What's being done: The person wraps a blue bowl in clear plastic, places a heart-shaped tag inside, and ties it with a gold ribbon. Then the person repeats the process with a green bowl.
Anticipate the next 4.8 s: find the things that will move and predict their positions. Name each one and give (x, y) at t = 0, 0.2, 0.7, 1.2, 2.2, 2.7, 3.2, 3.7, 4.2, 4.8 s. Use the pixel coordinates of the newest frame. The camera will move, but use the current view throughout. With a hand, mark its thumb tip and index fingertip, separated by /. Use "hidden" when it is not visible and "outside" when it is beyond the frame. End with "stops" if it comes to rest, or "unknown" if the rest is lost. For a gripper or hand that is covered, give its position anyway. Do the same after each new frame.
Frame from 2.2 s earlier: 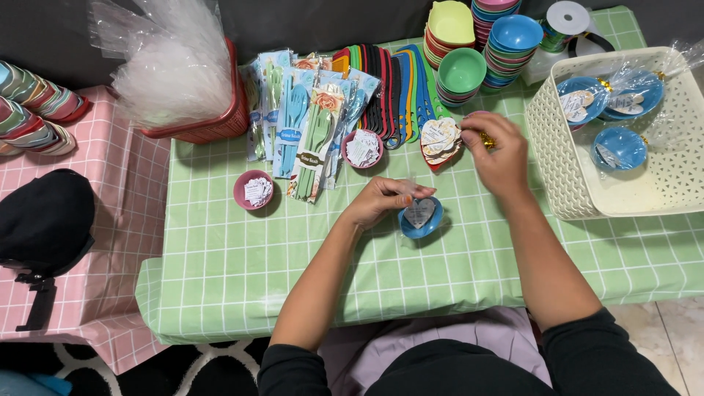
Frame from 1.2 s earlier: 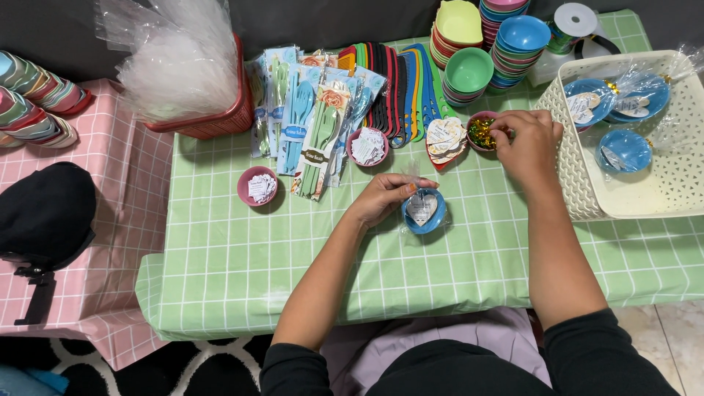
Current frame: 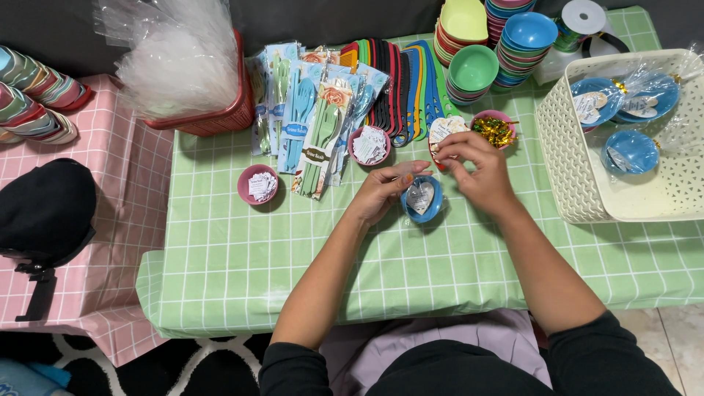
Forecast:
blue bowl in clear wrap with heart tag: (421, 199) (420, 198) (418, 201) (415, 206) (406, 194) (405, 189) (409, 189) (408, 184) (407, 192) (415, 200)
gold twist tie: (433, 162) (419, 171) (411, 179) (409, 182) (411, 174) stops
left hand: (414, 176)/(421, 169) (413, 175)/(417, 167) (411, 174)/(414, 168) (414, 182)/(415, 154) (410, 176)/(405, 154) (411, 175)/(402, 152) (408, 170)/(406, 157) (413, 176)/(411, 165) (406, 166)/(405, 171) (414, 175)/(411, 172)
right hand: (440, 160)/(437, 160) (426, 171)/(422, 170) (424, 175)/(415, 180) (410, 184)/(417, 161) (415, 178)/(415, 173) (413, 177)/(413, 174) (414, 176)/(411, 175) (418, 172)/(415, 170) (414, 178)/(412, 177) (414, 178)/(411, 171)

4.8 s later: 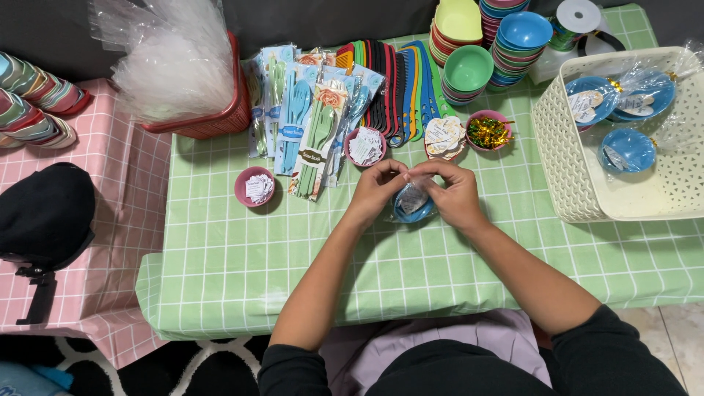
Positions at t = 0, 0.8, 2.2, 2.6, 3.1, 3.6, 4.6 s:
gold twist tie: (407, 175) (421, 179) (425, 183) (422, 176) (407, 175) (409, 174) hidden
left hand: (411, 177)/(408, 174) (424, 189)/(420, 184) (422, 184)/(415, 185) (418, 177)/(415, 176) (407, 170)/(403, 168) (407, 169)/(403, 162) (414, 182)/(414, 178)
right hand: (411, 180)/(409, 172) (419, 166)/(426, 167) (425, 159)/(428, 168) (426, 157)/(426, 164) (405, 179)/(410, 175) (408, 176)/(411, 170) (404, 178)/(408, 158)

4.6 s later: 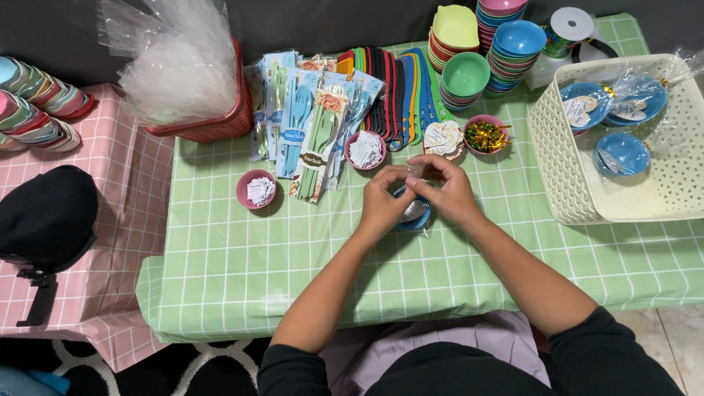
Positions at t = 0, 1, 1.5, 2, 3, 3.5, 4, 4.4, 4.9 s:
blue bowl in clear wrap with heart tag: (414, 210) (411, 200) (409, 199) (412, 202) (407, 191) (406, 189) (410, 195) (413, 197) (412, 201)
left hand: (414, 185)/(414, 181) (414, 181)/(408, 159) (411, 179)/(400, 164) (415, 182)/(406, 164) (412, 177)/(401, 172) (413, 177)/(404, 171) (414, 181)/(408, 176) (417, 186)/(411, 179) (417, 184)/(411, 172)
right hand: (404, 181)/(408, 161) (413, 175)/(415, 155) (412, 176)/(413, 162) (414, 170)/(416, 167) (413, 172)/(412, 168) (414, 171)/(413, 170) (417, 174)/(417, 172) (413, 177)/(410, 174) (414, 180)/(408, 176)

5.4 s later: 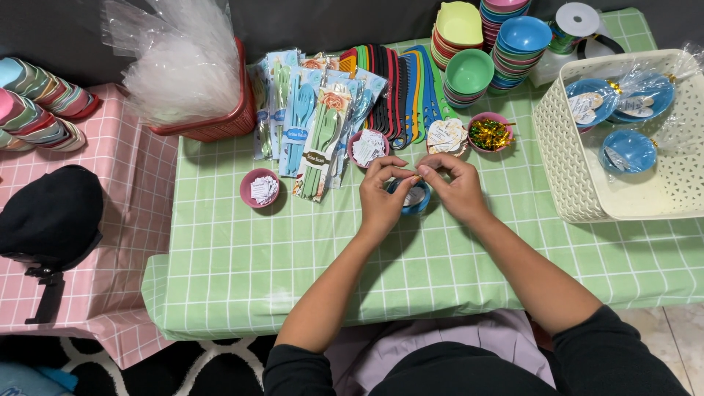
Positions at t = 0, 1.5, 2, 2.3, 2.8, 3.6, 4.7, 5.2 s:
blue bowl in clear wrap with heart tag: (414, 196) (423, 204) (413, 197) (407, 199) (409, 208) (538, 169) (637, 156) (637, 156)
gold twist tie: (418, 176) (426, 180) hidden hidden hidden hidden hidden (676, 132)
left hand: (416, 179)/(412, 174) (423, 184)/(415, 188) (409, 168)/(410, 156) (407, 169)/(406, 164) (398, 169)/(399, 165) (393, 164)/(398, 159) (388, 162)/(392, 156) (372, 160)/(378, 157)
right hand: (417, 168)/(416, 165) (429, 161)/(430, 165) (409, 179)/(413, 162) (406, 181)/(408, 174) (407, 184)/(408, 182) (571, 141)/(571, 142) unknown

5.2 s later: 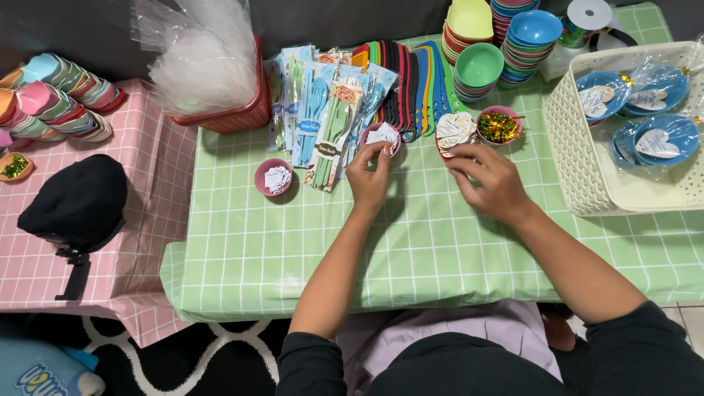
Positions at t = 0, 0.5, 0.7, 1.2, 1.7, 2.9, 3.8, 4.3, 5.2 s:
clear plastic bag: hidden hidden hidden hidden (180, 84) (158, 72) (411, 228) (420, 223) (450, 219)
left hand: (386, 148)/(392, 145) (381, 151)/(376, 137) (393, 155)/(383, 135) (245, 132)/(237, 115) (205, 118)/(202, 103) (142, 102)/(141, 85) (414, 191)/(408, 187) (414, 195)/(404, 199) (416, 192)/(418, 192)
right hand: (453, 167)/(448, 166) (433, 197)/(428, 186) (432, 200)/(426, 186) (429, 202)/(423, 189) (428, 196)/(421, 186) (426, 195)/(420, 185) (437, 177)/(428, 178) (427, 191)/(426, 187) (450, 167)/(445, 163)

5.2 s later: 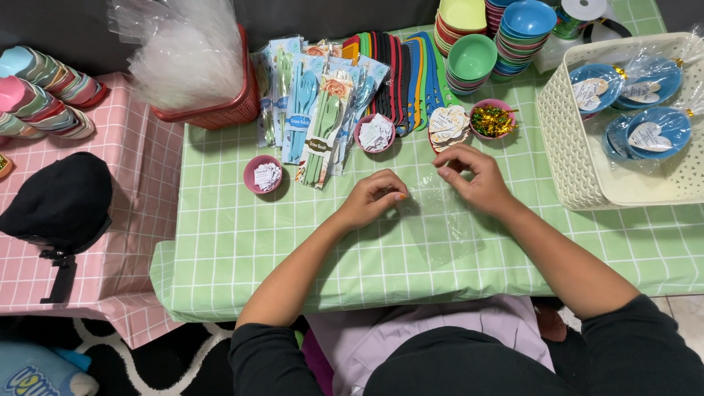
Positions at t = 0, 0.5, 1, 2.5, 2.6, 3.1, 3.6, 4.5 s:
clear plastic bag: (440, 220) (430, 225) (426, 214) (422, 202) (423, 201) (417, 197) (409, 195) (402, 193)
green bowl: (472, 57) (472, 57) (483, 50) (412, 103) (401, 119) (396, 137) (397, 139) (397, 146)
left hand: (405, 193)/(408, 193) (403, 183)/(410, 185) (397, 177)/(404, 176) (391, 172)/(400, 172) (392, 172)/(401, 171) (387, 166)/(396, 164) (382, 160)/(385, 147) (385, 163)/(382, 137)
right hand: (440, 167)/(435, 163) (502, 84)/(502, 74) (475, 81)/(471, 72) (426, 130)/(422, 101) (420, 141)/(401, 112) (417, 150)/(393, 133) (411, 159)/(398, 139) (410, 144)/(396, 142)

